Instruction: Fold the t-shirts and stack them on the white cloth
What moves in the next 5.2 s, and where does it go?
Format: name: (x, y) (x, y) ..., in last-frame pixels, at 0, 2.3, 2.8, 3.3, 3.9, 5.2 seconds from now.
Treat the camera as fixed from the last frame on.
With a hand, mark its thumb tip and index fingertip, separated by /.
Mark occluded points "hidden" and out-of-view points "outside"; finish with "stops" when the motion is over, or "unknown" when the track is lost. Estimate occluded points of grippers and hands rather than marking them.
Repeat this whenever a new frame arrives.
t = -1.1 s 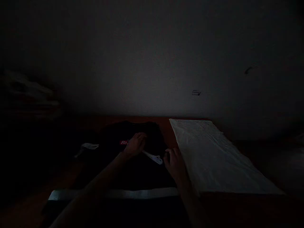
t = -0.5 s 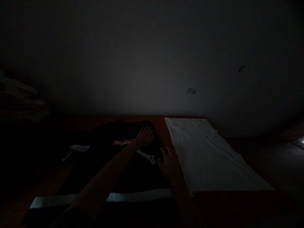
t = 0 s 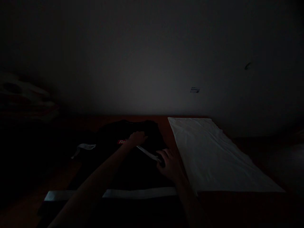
black t-shirt with white trim and red lettering: (124, 166) (120, 167) (125, 169) (128, 168) (129, 169) (132, 167)
left hand: (147, 137)/(143, 138) (72, 129)/(70, 140) (114, 165)/(116, 157) (119, 138)/(126, 135) (125, 133)/(128, 132) (118, 138)/(118, 132)
right hand: (160, 161)/(156, 153) (144, 147)/(144, 148) (142, 148)/(141, 149) (140, 150)/(140, 151) (141, 151)/(140, 153) (145, 139)/(147, 133)

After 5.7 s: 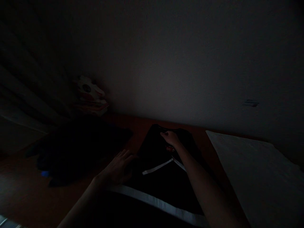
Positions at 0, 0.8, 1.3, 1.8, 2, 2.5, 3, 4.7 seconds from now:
black t-shirt with white trim and red lettering: (164, 176) (154, 172) (155, 174) (158, 176) (161, 175) (164, 176) (164, 178) (175, 202)
left hand: (129, 170)/(139, 159) (125, 161)/(130, 159) (126, 161)/(129, 157) (133, 148)/(135, 146) (150, 142)/(150, 138) (154, 142)/(153, 138) (157, 152)/(158, 146) (118, 163)/(114, 162)
right hand: (161, 133)/(163, 137) (147, 126)/(148, 127) (149, 143)/(156, 143) (159, 149)/(160, 144) (172, 152)/(172, 151) (187, 159)/(191, 152) (185, 161)/(192, 151) (259, 215)/(251, 207)

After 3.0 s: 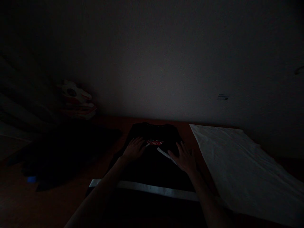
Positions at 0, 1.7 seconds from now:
black t-shirt with white trim and red lettering: (152, 170) (156, 184)
left hand: (145, 147)/(146, 142) (104, 158)/(101, 158)
right hand: (170, 152)/(177, 143) (220, 183)/(217, 179)

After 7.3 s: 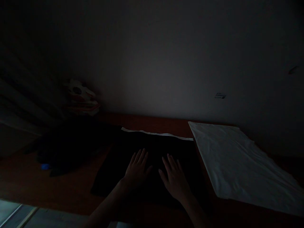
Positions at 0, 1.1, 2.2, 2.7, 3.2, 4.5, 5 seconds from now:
black t-shirt with white trim and red lettering: (153, 165) (152, 165) (151, 170) (150, 169) (166, 164) (211, 156) (211, 156)
left hand: (149, 166)/(147, 152) (129, 142)/(129, 136) unknown
right hand: (160, 171)/(162, 157) (173, 146)/(179, 140) (178, 150)/(182, 146) (181, 153)/(181, 149) (219, 173)/(216, 174) (222, 175)/(220, 168) (170, 152)/(173, 146)

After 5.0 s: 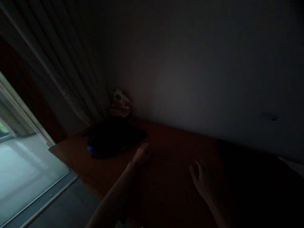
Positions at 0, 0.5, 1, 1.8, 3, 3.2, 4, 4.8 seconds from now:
black t-shirt with faint gray print: (112, 136) (112, 136) (112, 136) (110, 139) (183, 163) (187, 164) (171, 171) (173, 173)
left hand: (149, 151)/(152, 149) (145, 154)/(148, 149) (145, 161)/(147, 158) (109, 130)/(108, 129) (166, 156)/(167, 149) (168, 158)/(165, 145) (172, 161)/(171, 153) (165, 153)/(165, 148)
right hand: (192, 168)/(196, 163) (187, 171)/(193, 164) (187, 179)/(189, 171) (187, 179)/(188, 169) unknown

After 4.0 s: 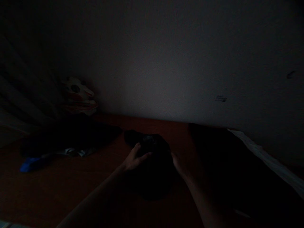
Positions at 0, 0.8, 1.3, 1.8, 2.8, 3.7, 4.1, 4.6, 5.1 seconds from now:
black t-shirt with faint gray print: (151, 163) (152, 166) (153, 170) (154, 174) (155, 166) (152, 151) (153, 159) (152, 161) (152, 170)
left hand: (150, 154)/(149, 145) (142, 146)/(143, 141) unknown

